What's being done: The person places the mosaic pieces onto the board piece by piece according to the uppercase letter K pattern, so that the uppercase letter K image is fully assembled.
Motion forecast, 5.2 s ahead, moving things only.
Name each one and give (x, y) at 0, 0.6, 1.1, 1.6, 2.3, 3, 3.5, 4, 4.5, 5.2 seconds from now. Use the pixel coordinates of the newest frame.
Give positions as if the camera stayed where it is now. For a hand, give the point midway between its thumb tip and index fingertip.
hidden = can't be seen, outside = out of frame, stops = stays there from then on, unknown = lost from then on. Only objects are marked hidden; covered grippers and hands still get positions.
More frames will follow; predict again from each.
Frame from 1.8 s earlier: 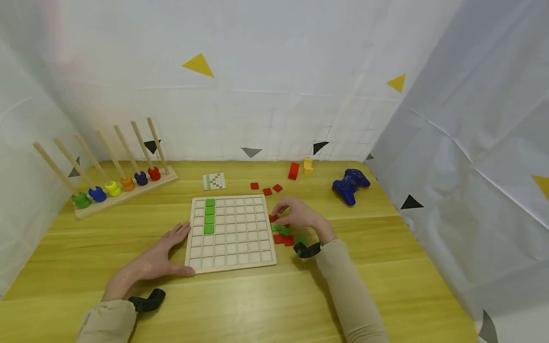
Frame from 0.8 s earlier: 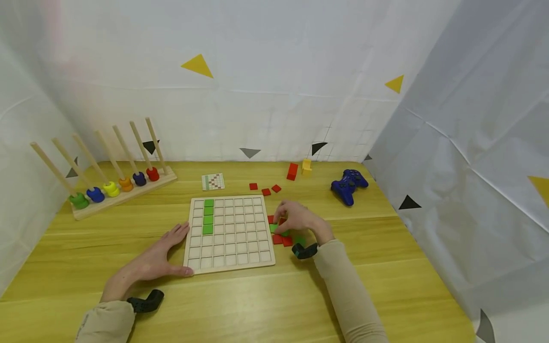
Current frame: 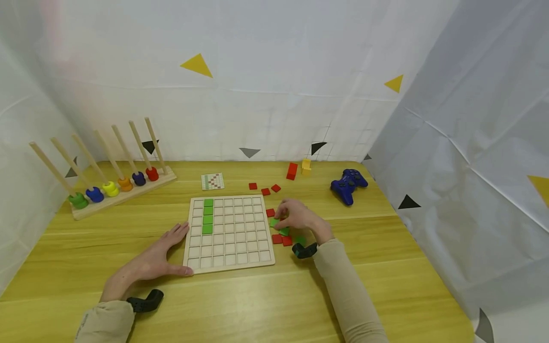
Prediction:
green square mosaic tile: (274, 222) (272, 219) (270, 216) (246, 221) (208, 238) stops
right hand: (280, 225) (280, 221) (276, 217) (253, 223) (214, 239) (214, 241) (213, 241) (232, 230) (278, 228) (292, 231)

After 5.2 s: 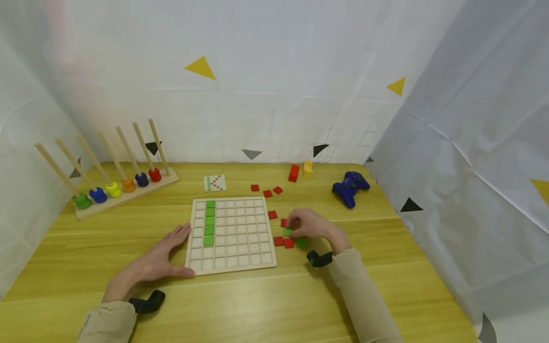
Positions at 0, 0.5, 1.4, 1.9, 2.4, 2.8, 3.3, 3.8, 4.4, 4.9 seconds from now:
green square mosaic tile: (287, 232) (290, 228) (289, 226) (289, 222) (252, 226) (215, 238) (208, 251) stops
right hand: (294, 232) (298, 229) (298, 228) (297, 224) (261, 229) (227, 241) (217, 252) stops

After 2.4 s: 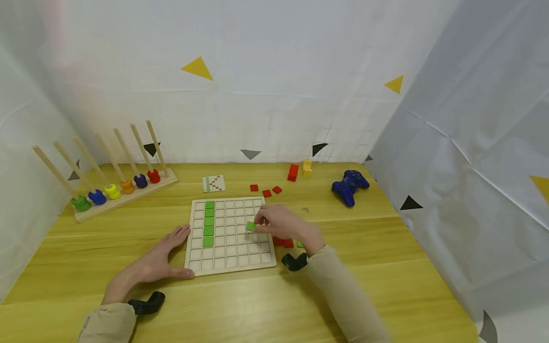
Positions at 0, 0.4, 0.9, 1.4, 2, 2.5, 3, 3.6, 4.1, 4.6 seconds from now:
green square mosaic tile: (251, 226) (215, 239) (208, 252) stops
right hand: (260, 229) (226, 241) (217, 253) (217, 256) (218, 253) (217, 253) (216, 252) (269, 228) (303, 237) (304, 243)

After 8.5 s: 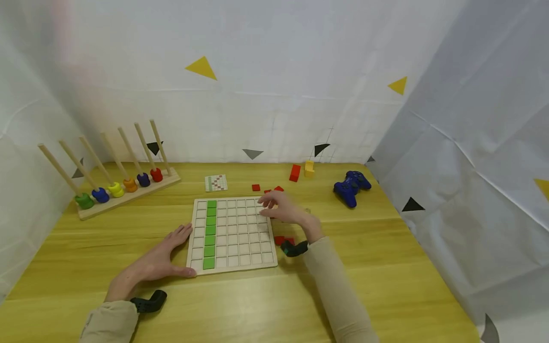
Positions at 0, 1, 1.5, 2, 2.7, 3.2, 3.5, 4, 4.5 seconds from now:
red square mosaic tile: hidden (287, 213) (252, 203) (242, 201) (241, 203) (240, 203) (246, 203) (250, 203) (251, 203)
right hand: (264, 211) (293, 213) (260, 205) (248, 202) (248, 205) (248, 204) (253, 203) (258, 205) (261, 196)

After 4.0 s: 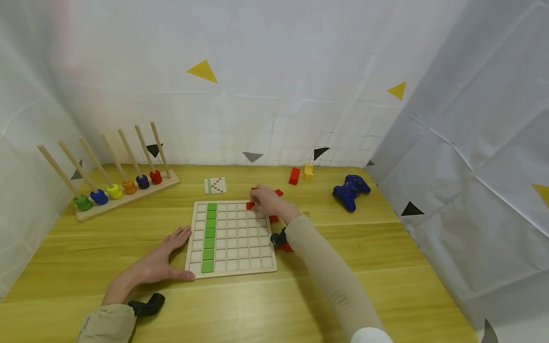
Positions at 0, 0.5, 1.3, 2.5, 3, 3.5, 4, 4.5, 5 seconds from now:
red square mosaic tile: (279, 192) (279, 193) (279, 193) (281, 199) (261, 197) (243, 209) (241, 215) stops
right hand: (257, 208) (261, 199) (286, 192) (288, 199) (270, 198) (251, 209) (249, 216) stops

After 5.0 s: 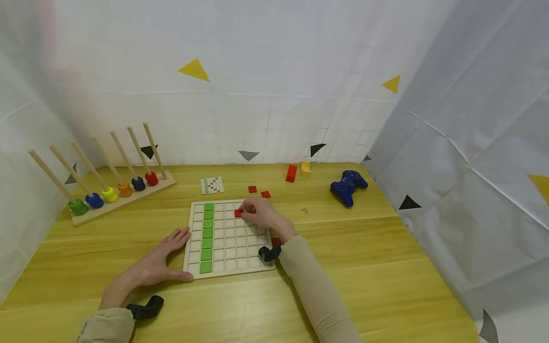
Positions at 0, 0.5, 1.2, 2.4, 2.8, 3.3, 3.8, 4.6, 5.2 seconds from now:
red square mosaic tile: (266, 194) (266, 194) (266, 195) (267, 196) (268, 192) (241, 201) (227, 218) (228, 222) (229, 222)
right hand: (246, 214) (246, 213) (273, 193) (275, 196) (275, 194) (249, 202) (234, 218) (237, 223) (237, 223)

